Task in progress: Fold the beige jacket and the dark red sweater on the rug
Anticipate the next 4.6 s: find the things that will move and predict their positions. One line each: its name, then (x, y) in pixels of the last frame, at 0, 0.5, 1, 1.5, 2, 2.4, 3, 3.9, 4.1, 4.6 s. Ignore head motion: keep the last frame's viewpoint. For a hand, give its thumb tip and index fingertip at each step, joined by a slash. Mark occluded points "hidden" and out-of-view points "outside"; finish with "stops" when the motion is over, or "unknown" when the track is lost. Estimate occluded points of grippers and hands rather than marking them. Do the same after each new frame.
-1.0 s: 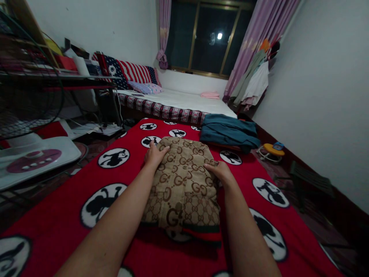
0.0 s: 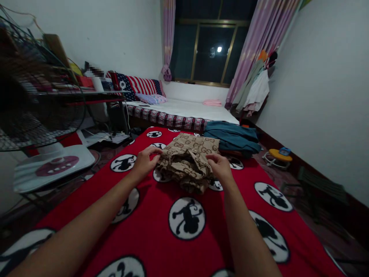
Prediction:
beige patterned jacket: (187, 158) (187, 156) (187, 157) (187, 159) (180, 155) (160, 172) (161, 173) (210, 198) (208, 204) (202, 201)
left hand: (159, 156)/(163, 155) (185, 177)/(185, 169) (182, 189)/(187, 170) (196, 195)/(201, 175) (167, 170)/(173, 164) (108, 165)/(110, 165) (179, 183)/(179, 167) (223, 218)/(225, 195) (207, 191)/(206, 173) (190, 179)/(191, 165)
right hand: (209, 161)/(204, 158) (191, 187)/(189, 167) (196, 186)/(187, 170) (208, 167)/(216, 161) (194, 165)/(197, 163) (74, 274)/(82, 233) (191, 167)/(194, 162) (265, 202)/(274, 185) (216, 170)/(214, 158) (202, 176)/(201, 167)

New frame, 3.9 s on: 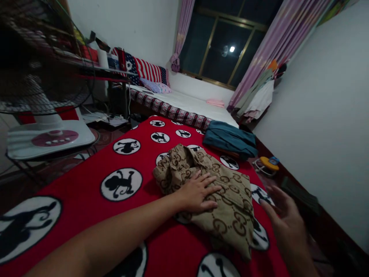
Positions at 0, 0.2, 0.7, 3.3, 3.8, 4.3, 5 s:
beige patterned jacket: (209, 191) (207, 195) (199, 193) (232, 137) (231, 136) (220, 128) (130, 131)
teal garment: (230, 140) (230, 140) (230, 140) (211, 143) (209, 143) (207, 143) (175, 140)
left hand: (219, 210)/(223, 190) (208, 184)/(208, 168) (192, 172)/(194, 159) (164, 155)/(163, 156) (164, 157)/(164, 158) (166, 155)/(168, 156) (157, 148)/(156, 142)
right hand: (259, 200)/(269, 187) (220, 166)/(218, 156) (202, 171)/(202, 162) (257, 144)/(251, 149) (249, 148)/(246, 150) (239, 130)/(241, 129) (214, 132)/(216, 129)

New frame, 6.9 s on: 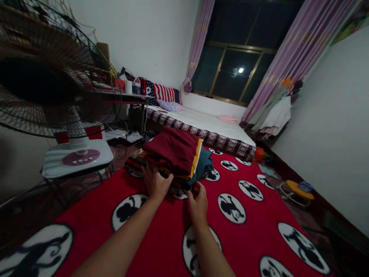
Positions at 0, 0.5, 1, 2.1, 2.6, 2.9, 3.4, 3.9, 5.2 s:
beige patterned jacket: (137, 162) (164, 170) (150, 155) (150, 155) (150, 155) (150, 155) (149, 158) (152, 162) (152, 162)
dark red sweater: (173, 150) (173, 140) hidden (178, 194) (184, 232) (183, 227) (191, 226) (187, 238) (256, 241)
teal garment: (203, 163) (200, 160) (211, 159) (211, 159) (211, 159) (206, 154) (196, 155) (205, 163) (205, 163)
folded yellow and pink clothes: (197, 156) (197, 151) (195, 146) (195, 146) (195, 146) (195, 146) (182, 144) (175, 143) (175, 143)
left hand: (169, 172)/(155, 161) (160, 153)/(156, 145) unknown
right hand: (191, 192)/(196, 182) (189, 194)/(192, 185) (190, 193)/(190, 185) (231, 184)/(224, 181) (202, 211)/(197, 206) (206, 198)/(206, 201) (206, 198)/(206, 200) (212, 192)/(211, 194) (255, 253)/(257, 237)

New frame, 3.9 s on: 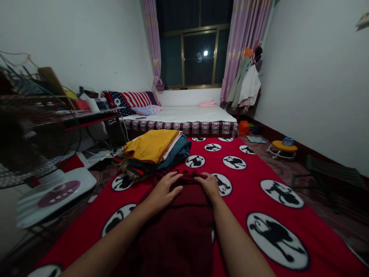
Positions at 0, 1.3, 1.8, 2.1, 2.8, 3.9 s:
dark red sweater: (179, 227) (234, 205) (247, 216) (265, 238) (192, 211) (198, 211)
left hand: (181, 185)/(183, 174) (246, 268)/(254, 275) (213, 223)/(215, 197) (185, 189)/(188, 183) (166, 160)/(167, 157) (179, 192)/(185, 177)
right hand: (195, 177)/(196, 179) (235, 215)/(238, 201) (312, 238)/(309, 228) outside (250, 161)/(252, 150) (222, 212)/(218, 205)

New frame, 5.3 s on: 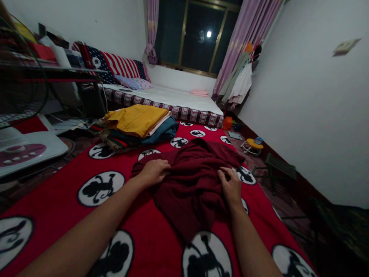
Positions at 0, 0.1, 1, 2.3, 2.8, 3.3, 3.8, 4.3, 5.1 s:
dark red sweater: (193, 181) (197, 182) (189, 185) (189, 181) (191, 180) (181, 208) (180, 215) (172, 217) (194, 183)
left hand: (167, 172)/(171, 172) (170, 186)/(170, 187) (160, 144)/(160, 141) (179, 170)/(181, 168) (149, 191)/(139, 198) unknown
right hand: (220, 170)/(220, 169) (226, 169)/(225, 168) (243, 172)/(242, 169) (203, 225)/(190, 213) unknown

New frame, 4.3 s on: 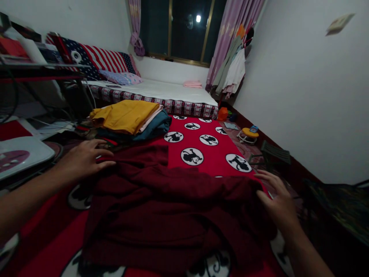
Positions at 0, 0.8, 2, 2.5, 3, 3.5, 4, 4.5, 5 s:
dark red sweater: (170, 212) (189, 176) (190, 158) (183, 194) (174, 196) (177, 195) (176, 193) (177, 192) (183, 189)
left hand: (116, 159)/(112, 155) (146, 128)/(152, 125) (132, 162)/(133, 166) (152, 171)/(157, 154) (108, 151)/(110, 149) (153, 149)/(160, 148) (161, 138)/(160, 138) (181, 160)/(179, 152) (181, 161)/(179, 152)
right hand: (257, 188)/(253, 177) (230, 140)/(227, 135) (258, 172)/(247, 170) (211, 175)/(207, 168) (206, 173)/(203, 172) (207, 173)/(203, 173) (201, 181)/(196, 177) (233, 168)/(235, 159) (254, 170)/(253, 160)

